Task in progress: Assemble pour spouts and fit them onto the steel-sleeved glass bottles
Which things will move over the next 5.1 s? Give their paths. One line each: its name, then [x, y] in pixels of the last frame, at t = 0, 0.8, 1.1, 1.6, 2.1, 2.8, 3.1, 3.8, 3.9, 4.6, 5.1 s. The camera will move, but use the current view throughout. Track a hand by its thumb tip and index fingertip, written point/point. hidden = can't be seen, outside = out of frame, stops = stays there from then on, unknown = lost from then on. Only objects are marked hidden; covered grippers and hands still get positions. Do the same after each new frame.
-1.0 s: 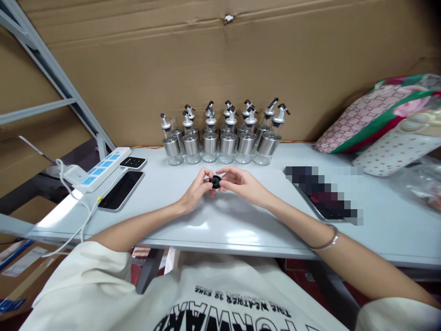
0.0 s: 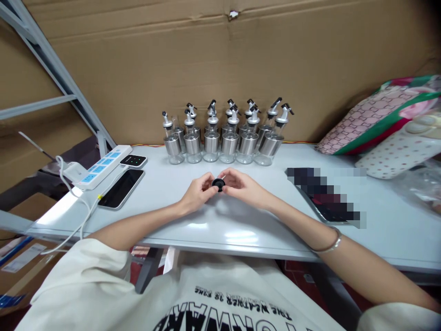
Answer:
silver pour spout with black stopper: [218, 185] [220, 192] [220, 194] [220, 186] [221, 182] [218, 178] [214, 177] [216, 186] [217, 185] [218, 182] [221, 186]
small black spout lever cap: hidden [232, 171] [232, 171] hidden hidden hidden hidden [238, 179] [239, 179] [229, 168] [222, 172]
left hand: [219, 188]/[213, 188] [218, 200]/[212, 203] [218, 202]/[210, 204] [218, 192]/[210, 195] [219, 188]/[220, 178] [220, 188]/[225, 174] [216, 187]/[222, 176] [211, 193]/[220, 186] [213, 193]/[219, 187] [219, 193]/[218, 169] [225, 199]/[221, 166]
right hand: [222, 190]/[218, 181] [224, 200]/[220, 192] [224, 201]/[223, 196] [225, 194]/[222, 184] [221, 188]/[226, 181] [225, 181]/[221, 180] [227, 176]/[220, 176] [241, 179]/[241, 180] [242, 180]/[243, 181] [234, 175]/[236, 178] [228, 177]/[232, 181]

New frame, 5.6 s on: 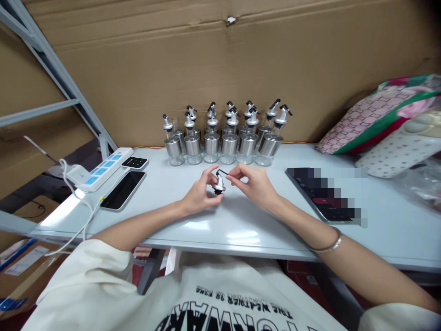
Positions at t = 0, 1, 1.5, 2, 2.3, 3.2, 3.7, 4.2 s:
silver pour spout with black stopper: [219, 185] [216, 184] [217, 187] [217, 189] [215, 188] [216, 187] [219, 182] [226, 201]
small black spout lever cap: [222, 172] [222, 177] [225, 181] [224, 183] [220, 181] [221, 179] [225, 173] [234, 197]
left hand: [221, 196]/[219, 166] [215, 194]/[222, 172] [213, 197]/[223, 176] [213, 198]/[223, 179] [214, 199]/[219, 175] [215, 199]/[221, 174] [217, 196]/[217, 179] [221, 208]/[225, 199]
right hand: [227, 176]/[232, 181] [223, 182]/[228, 183] [226, 185]/[225, 181] [225, 188]/[223, 186] [222, 186]/[217, 181] [222, 189]/[216, 185] [228, 173]/[219, 179] [226, 177]/[222, 192]

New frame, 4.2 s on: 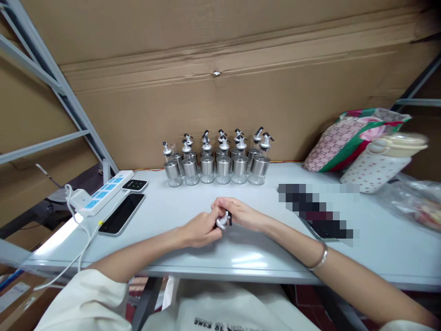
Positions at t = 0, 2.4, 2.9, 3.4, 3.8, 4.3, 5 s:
silver pour spout with black stopper: [222, 222] hidden hidden [272, 170] [224, 181] [225, 185] [222, 188]
steel-sleeved glass bottle: [179, 164] [218, 208] [226, 215] [223, 212] [223, 212] [222, 213] [222, 216]
left hand: [218, 229]/[221, 219] [226, 188]/[222, 187] [235, 197]/[231, 186] [234, 198]/[220, 172] [233, 201]/[217, 175] [231, 202]/[223, 179] [229, 197]/[220, 189]

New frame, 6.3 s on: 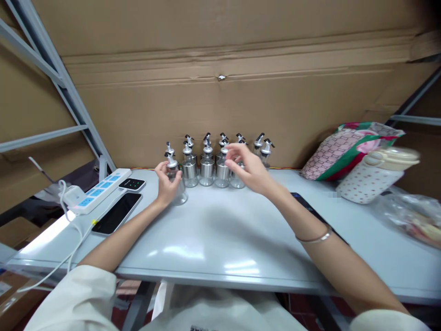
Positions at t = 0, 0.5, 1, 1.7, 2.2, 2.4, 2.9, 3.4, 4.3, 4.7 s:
silver pour spout with black stopper: [172, 163] [163, 152] [167, 150] [167, 150] [167, 150] [167, 150] [167, 150] [167, 150] [166, 156] [203, 169]
small black spout lever cap: [168, 154] [160, 146] [164, 143] [164, 143] [164, 143] [164, 143] [164, 143] [164, 143] [164, 150] [183, 155]
steel-sleeved glass bottle: [177, 187] [168, 174] [172, 170] [172, 170] [172, 170] [172, 170] [172, 170] [172, 170] [174, 180] [206, 196]
left hand: [180, 172]/[167, 164] [167, 165]/[160, 160] [167, 162]/[173, 163] [163, 160]/[174, 163] [162, 159]/[173, 162] [161, 160]/[171, 162] [163, 161]/[169, 166] [161, 162]/[166, 166] [172, 154]/[170, 156] [208, 170]/[206, 166]
right hand: [227, 161]/[224, 150] [278, 152]/[270, 154] [262, 160]/[260, 161] [267, 166]/[260, 170] [264, 166]/[259, 172] [263, 165]/[259, 169] [261, 166]/[260, 166] [269, 165]/[265, 165] [240, 167]/[244, 152] [224, 176]/[220, 167]

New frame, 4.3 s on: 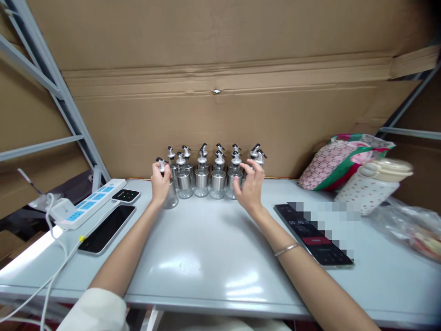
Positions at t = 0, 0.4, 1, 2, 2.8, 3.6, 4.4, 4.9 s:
silver pour spout with black stopper: [162, 166] [199, 180] [219, 191] [223, 192] [238, 185] [243, 186] [217, 200] [217, 208]
small black spout lever cap: [160, 160] [178, 166] [220, 181] [223, 182] [238, 172] [243, 176] [214, 190] [211, 194]
steel-sleeved glass bottle: [169, 191] [202, 209] [220, 222] [222, 228] [215, 218] [168, 182] stops
left hand: [168, 164]/[166, 167] [204, 182]/[202, 178] [225, 197]/[225, 188] [226, 199]/[229, 193] [218, 192]/[220, 193] [180, 183]/[157, 173] [303, 282]/[316, 283] [233, 231]/[223, 205]
right hand: [237, 178]/[240, 163] [219, 188]/[215, 179] [224, 188]/[217, 185] [227, 186]/[219, 188] [240, 172]/[236, 180] [243, 175]/[240, 179] [217, 187]/[214, 198] [216, 198]/[210, 204]

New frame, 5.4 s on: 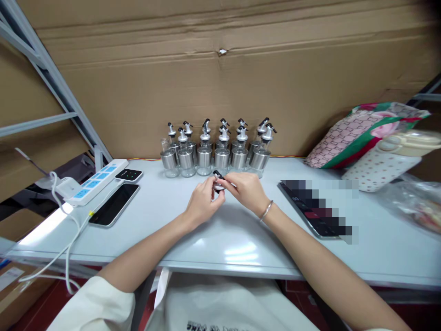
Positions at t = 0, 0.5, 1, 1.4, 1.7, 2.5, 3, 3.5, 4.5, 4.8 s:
silver pour spout with black stopper: [218, 185] [217, 194] [221, 198] [226, 205] [222, 202] [211, 189] [218, 197] [217, 199] [210, 180] [211, 180]
small black spout lever cap: [218, 175] [216, 183] [221, 186] [235, 180] [232, 176] [223, 186] hidden hidden [221, 185] [221, 185]
left hand: [222, 191]/[221, 186] [224, 200]/[221, 203] [228, 205]/[225, 206] [233, 211]/[228, 210] [233, 213]/[217, 210] [219, 193]/[206, 201] [224, 213]/[213, 205] [224, 215]/[218, 207] [208, 180]/[213, 179] [209, 181]/[213, 179]
right hand: [218, 179]/[226, 190] [212, 190]/[212, 183] [216, 192]/[222, 187] [235, 178]/[230, 187] [233, 168]/[233, 182] [231, 187]/[227, 189] [216, 184]/[219, 192] [216, 184]/[220, 194] [223, 189]/[224, 190] [223, 192]/[226, 195]

